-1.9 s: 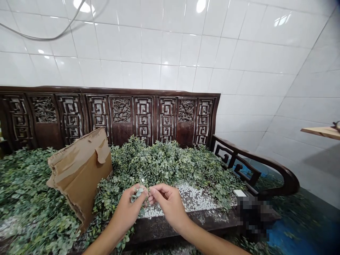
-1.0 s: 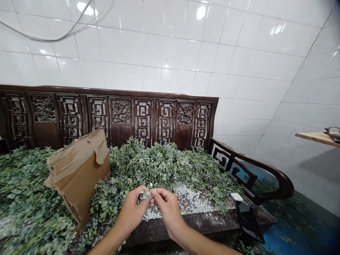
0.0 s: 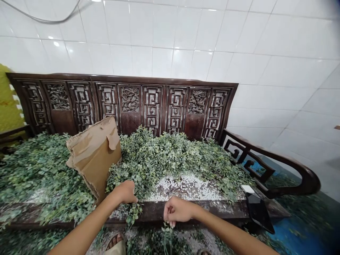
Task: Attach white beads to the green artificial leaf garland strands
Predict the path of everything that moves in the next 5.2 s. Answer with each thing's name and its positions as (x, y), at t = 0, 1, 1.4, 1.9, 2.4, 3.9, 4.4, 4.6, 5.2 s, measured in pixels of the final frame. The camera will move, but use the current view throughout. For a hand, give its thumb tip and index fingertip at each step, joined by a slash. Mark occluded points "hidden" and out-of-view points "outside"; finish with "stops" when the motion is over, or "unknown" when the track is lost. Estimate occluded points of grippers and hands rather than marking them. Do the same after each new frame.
green artificial leaf sprig: hidden hidden hidden (148, 186) (150, 185) (157, 195) (159, 190) (158, 188) (156, 187)
left hand: (138, 201)/(134, 198) (150, 180)/(146, 185) (151, 183)/(143, 182) (153, 181)/(147, 182) (154, 181)/(148, 179) (157, 188)/(155, 192) (161, 186)/(157, 187) (163, 185)/(159, 188) (159, 179)/(156, 188)
right hand: (167, 217)/(165, 223) (168, 202)/(164, 202) (172, 202)/(166, 200) (172, 196)/(169, 199) (167, 193)/(164, 194) (157, 189)/(161, 192) (162, 179)/(160, 180) stops

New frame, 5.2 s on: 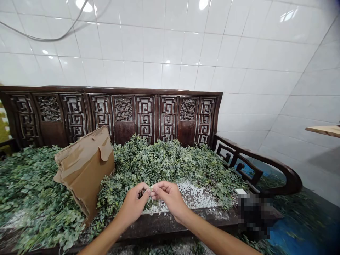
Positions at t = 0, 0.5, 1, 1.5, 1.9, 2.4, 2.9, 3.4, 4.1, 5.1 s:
green artificial leaf sprig: (149, 198) (148, 198) (148, 198) (147, 196) (146, 194) (145, 194) (145, 195) (145, 195) (140, 196) (144, 191)
left hand: (152, 189)/(149, 198) (152, 188)/(149, 197) (152, 189)/(148, 198) (151, 187)/(148, 196) (149, 186)/(146, 193) (148, 188)/(146, 196) (149, 189)/(148, 199) (149, 190)/(148, 199) (148, 201)/(144, 194) (150, 189)/(148, 197)
right hand: (153, 187)/(152, 190) (153, 187)/(152, 189) (152, 188)/(151, 190) (151, 188)/(149, 190) (151, 186)/(150, 189) (151, 187)/(150, 191) (150, 190)/(150, 194) (150, 191)/(148, 195) (168, 215)/(165, 220) (152, 187)/(151, 189)

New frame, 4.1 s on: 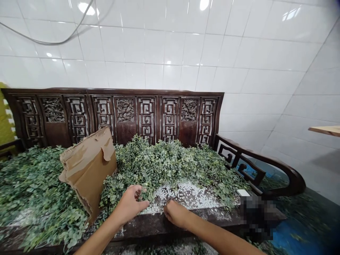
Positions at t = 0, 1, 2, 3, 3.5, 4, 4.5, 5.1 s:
left hand: (149, 200)/(146, 194) (152, 188)/(150, 196) (153, 188)/(152, 194) (155, 189)/(153, 195) (154, 188)/(153, 195) (154, 189)/(150, 187) (154, 190)/(149, 189) (154, 190)/(149, 192)
right hand: (169, 215)/(167, 220) (154, 187)/(153, 189) (154, 187)/(154, 190) (154, 188)/(154, 191) (155, 190)/(154, 193) (155, 189)/(154, 194) stops

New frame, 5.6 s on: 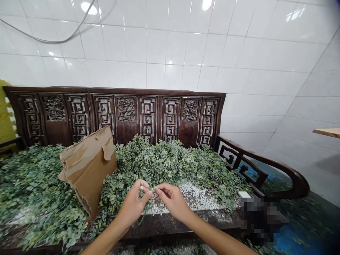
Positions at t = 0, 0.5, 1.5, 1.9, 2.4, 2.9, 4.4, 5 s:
green artificial leaf sprig: (146, 198) (142, 195) (145, 196) (143, 195) (143, 195) (143, 195) (145, 187) (150, 190)
right hand: (157, 191)/(153, 195) (162, 216)/(159, 217) (153, 192)/(153, 193) (155, 189)/(153, 188) (155, 186)/(152, 191) (153, 186)/(152, 191) (154, 184)/(152, 184) (157, 186)/(155, 188)

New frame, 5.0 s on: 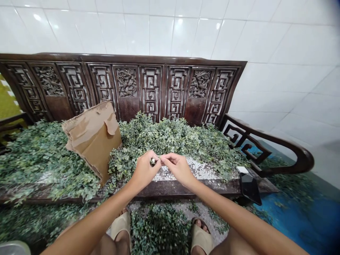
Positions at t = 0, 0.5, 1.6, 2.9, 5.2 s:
green artificial leaf sprig: (154, 161) (154, 170) hidden hidden hidden
left hand: (159, 160)/(158, 163) (160, 169)/(160, 172) (159, 177)/(159, 181) (147, 170)/(148, 176) (150, 177)/(150, 172)
right hand: (161, 158)/(159, 160) (163, 168)/(163, 170) (164, 200)/(165, 198) unknown

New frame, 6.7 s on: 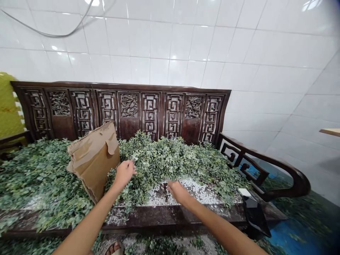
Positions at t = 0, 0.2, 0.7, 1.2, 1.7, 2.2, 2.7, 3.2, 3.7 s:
green artificial leaf sprig: hidden hidden hidden hidden (147, 173) (157, 184) (157, 186) (153, 189) (154, 186)
left hand: (135, 160)/(136, 168) (131, 154)/(134, 157) (137, 156)/(139, 161) unknown
right hand: (169, 188)/(168, 189) (168, 186)/(169, 188) (169, 185)/(171, 189) (166, 185)/(165, 186) (160, 181)/(158, 179) (165, 176)/(164, 180) (161, 179)/(170, 187) (163, 179)/(163, 177) (161, 177)/(160, 180)

